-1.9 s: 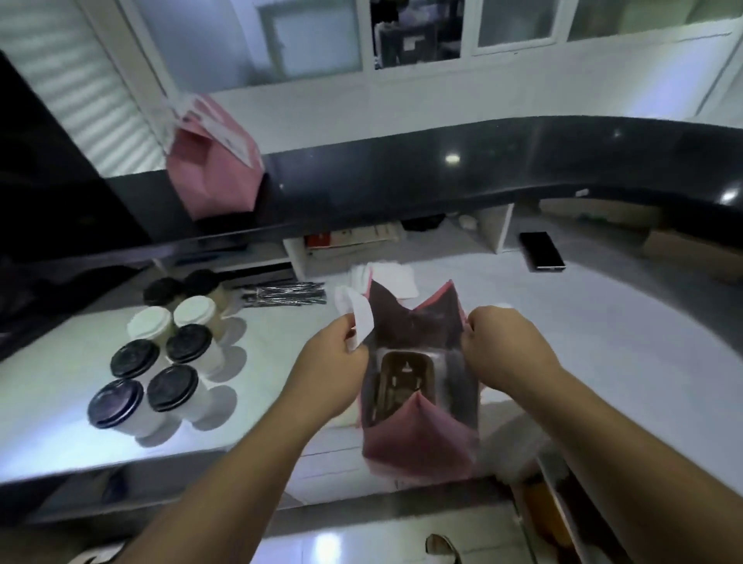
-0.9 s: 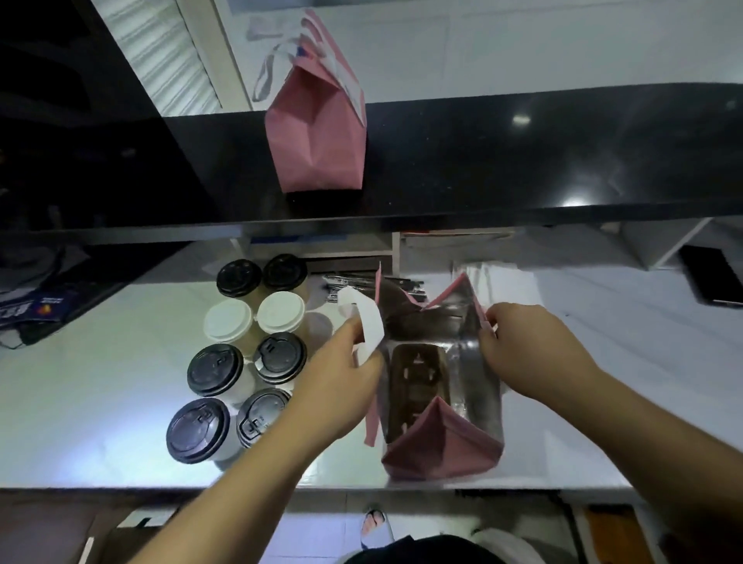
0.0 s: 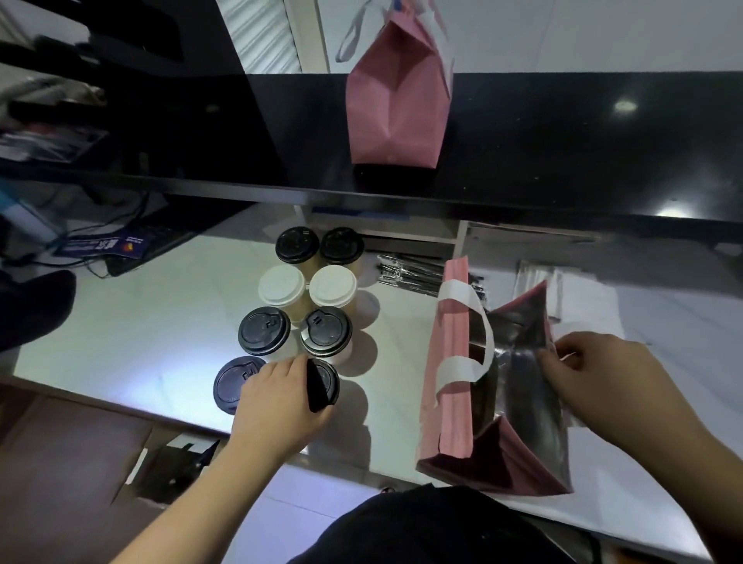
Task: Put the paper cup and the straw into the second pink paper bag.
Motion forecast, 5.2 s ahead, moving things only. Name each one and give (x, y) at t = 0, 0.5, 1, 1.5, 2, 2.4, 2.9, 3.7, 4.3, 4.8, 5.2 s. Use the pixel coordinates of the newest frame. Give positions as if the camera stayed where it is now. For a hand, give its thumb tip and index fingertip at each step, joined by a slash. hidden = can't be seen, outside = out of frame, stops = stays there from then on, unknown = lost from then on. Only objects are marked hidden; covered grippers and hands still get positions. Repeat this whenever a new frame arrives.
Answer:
pink paper bag with white handles: (495, 390) (500, 388) (506, 401) (511, 383) (509, 383) (515, 388) (502, 382) (504, 384) (524, 404) (519, 396) (515, 397)
white paper cup with black lid: (315, 385) (407, 273) (526, 354) (499, 346) stops
white paper cup with black lid: (234, 383) (234, 383) (234, 383) (234, 383) (234, 383) (234, 383) (245, 379) (313, 309) (526, 401) (504, 410) (496, 429)
left hand: (333, 401)/(306, 362) (437, 333)/(396, 217) (528, 389)/(531, 318) (486, 367)/(491, 323) (488, 373)/(484, 331) (538, 297)/(548, 300) (264, 386)/(221, 362) (331, 369)/(309, 258) (509, 412)/(551, 356) (474, 403)/(518, 372) (458, 395)/(513, 389)
right hand: (540, 347)/(551, 375) (543, 345)/(566, 388) (582, 345)/(610, 386) (594, 340)/(612, 378) (583, 339)/(594, 376) (572, 342)/(582, 378) (549, 342)/(553, 371) (554, 347)/(569, 385) (597, 353)/(612, 396) (606, 361)/(605, 391) (599, 368)/(603, 393)

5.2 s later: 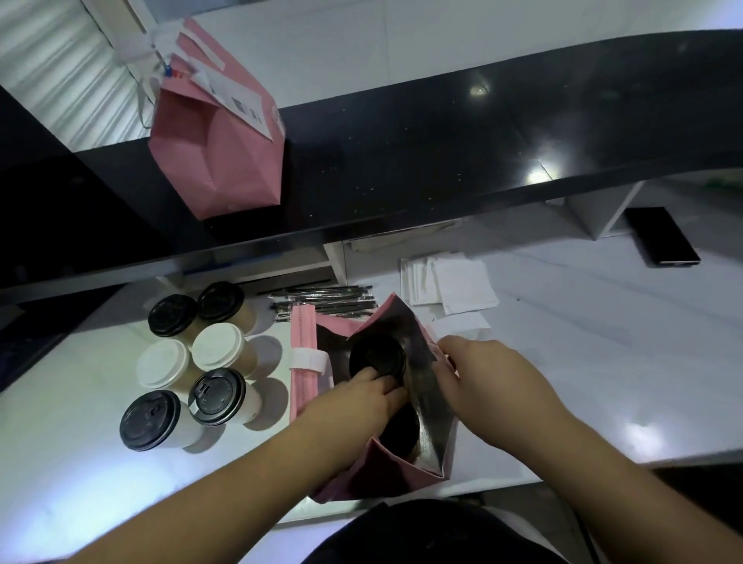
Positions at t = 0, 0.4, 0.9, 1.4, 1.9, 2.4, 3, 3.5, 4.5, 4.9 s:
pink paper bag with white handles: (377, 405) (382, 401) (446, 367) (442, 366) (435, 360) (436, 359) (437, 359) (449, 365) (438, 361) (415, 360)
white paper cup with black lid: (399, 430) (402, 425) (452, 396) stops
black straws in clear wrappers: hidden hidden hidden hidden (346, 330) (348, 328) (338, 343) (399, 222) hidden hidden
left hand: (354, 413)/(402, 388) (387, 421)/(409, 386) (305, 332)/(309, 327) (319, 329)/(329, 311) (315, 329)/(329, 313) (311, 331)/(324, 323) (320, 352)/(327, 348) (421, 258)/(418, 244) (388, 392)/(382, 333) (337, 355)/(338, 363)
right hand: (437, 353)/(448, 372) (459, 344)/(466, 371) (512, 319)/(526, 350) (494, 327)/(507, 357) (483, 326)/(488, 352) (485, 327)/(492, 350) (478, 324)/(489, 348) (485, 317)/(496, 346) (490, 310)/(477, 260) (464, 278)/(458, 279)

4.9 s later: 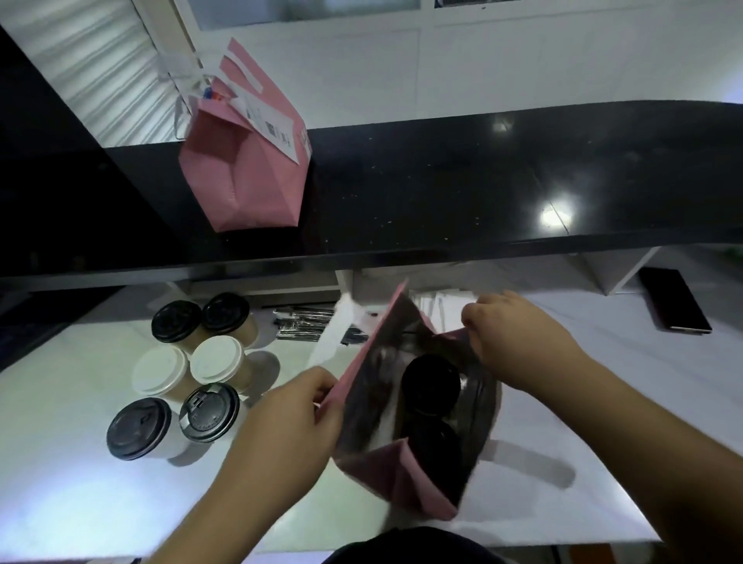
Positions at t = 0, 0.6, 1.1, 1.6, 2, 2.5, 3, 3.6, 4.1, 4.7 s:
pink paper bag with white handles: (416, 407) (404, 405) (404, 394) (405, 385) (406, 389) (404, 390) (402, 396) (396, 411) (396, 414) (401, 416)
white paper napkin: (457, 309) (457, 309) (466, 312) (469, 314) (468, 316) (471, 318) (524, 292) (373, 331) (386, 407) (411, 397)
left hand: (339, 394)/(338, 402) (352, 331)/(364, 330) (348, 332)/(365, 326) (354, 326)/(367, 325) (353, 329)/(367, 326) (352, 328)/(368, 323) (357, 319)/(374, 320) (359, 306)/(368, 314) (358, 319)/(367, 327) (326, 433)/(348, 393)
right hand: (474, 327)/(467, 326) (472, 399)/(476, 425) (448, 352)/(453, 326) (475, 325)/(479, 343) (480, 330)/(473, 340) (505, 304)/(503, 306) (542, 244)/(540, 235) (396, 362)/(372, 317) (390, 395)/(374, 399) (468, 432)/(453, 391)

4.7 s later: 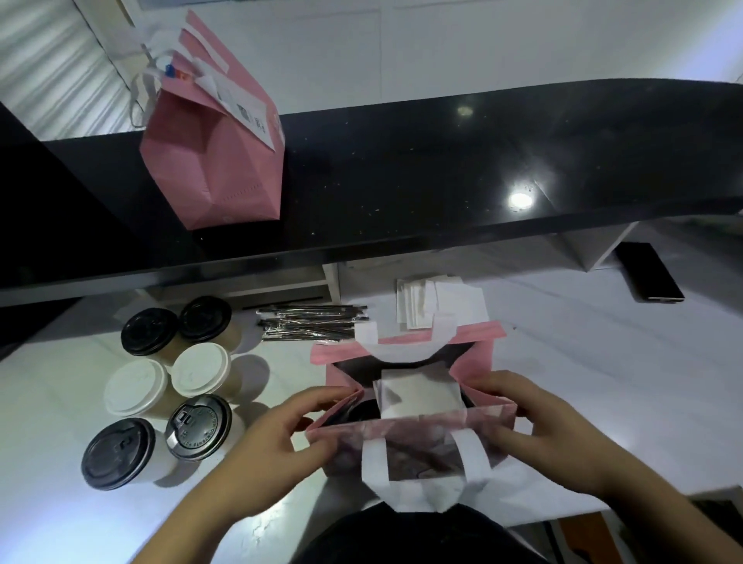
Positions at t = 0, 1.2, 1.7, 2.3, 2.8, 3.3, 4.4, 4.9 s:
pink paper bag with white handles: (412, 413) (417, 417) (417, 422) (415, 422) (411, 424) (404, 428) (309, 108) (299, 114)
left hand: (334, 439)/(354, 394) (355, 409)/(354, 391) (390, 381)/(393, 362) (364, 387)/(372, 375) (326, 380)/(339, 371) (330, 361)/(342, 346) (301, 173)/(282, 127) (296, 193)/(284, 153)
right hand: (482, 422)/(465, 382) (480, 393)/(485, 375) (439, 379)/(434, 371) (486, 382)/(477, 381) (458, 410)/(447, 367) (466, 395)/(456, 401) (319, 14)/(334, 37) (286, 13)/(324, 58)

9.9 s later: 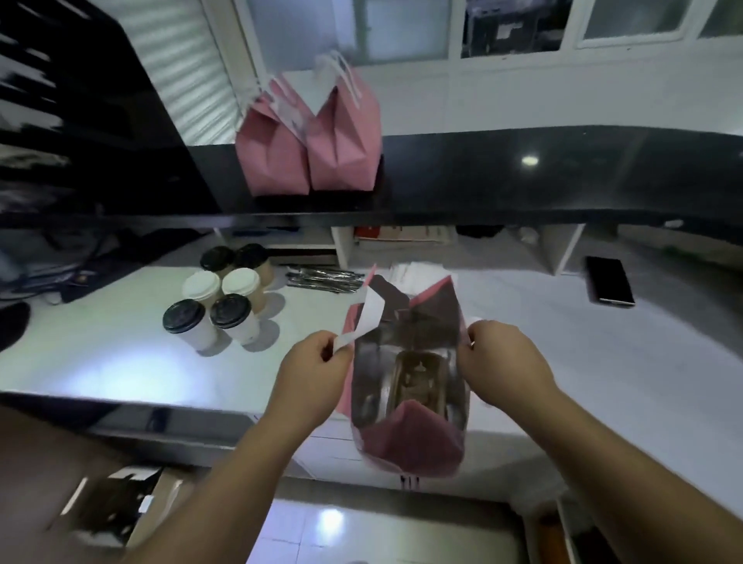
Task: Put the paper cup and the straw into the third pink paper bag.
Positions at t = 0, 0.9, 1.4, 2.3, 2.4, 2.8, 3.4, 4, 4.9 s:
pink paper bag with white handles: (406, 378) (312, 295) (313, 291) (334, 292) (335, 293) (329, 293) (323, 291) (316, 294) (328, 292)
white paper cup with black lid: (236, 316) (236, 316) (238, 312) (371, 298) (371, 299) (369, 311) (347, 297) stops
white paper cup with black lid: (190, 322) (190, 322) (190, 322) (190, 322) (190, 322) (190, 322) (190, 322) (185, 305) (350, 327)
left hand: (347, 338)/(335, 369) (249, 300)/(254, 284) (241, 307)/(222, 288) (356, 312)/(365, 282) (357, 310)/(368, 279) (355, 319)/(367, 290) (227, 280)/(216, 263) (189, 314)/(177, 295) (336, 338)/(360, 307)
right hand: (468, 342)/(470, 361) (359, 281)/(360, 297) (355, 279)/(360, 297) (382, 283)/(390, 299) (382, 284)/(391, 301) (378, 283)/(387, 301) (367, 280)/(372, 300) (359, 280)/(363, 300) (379, 280)/(388, 295)

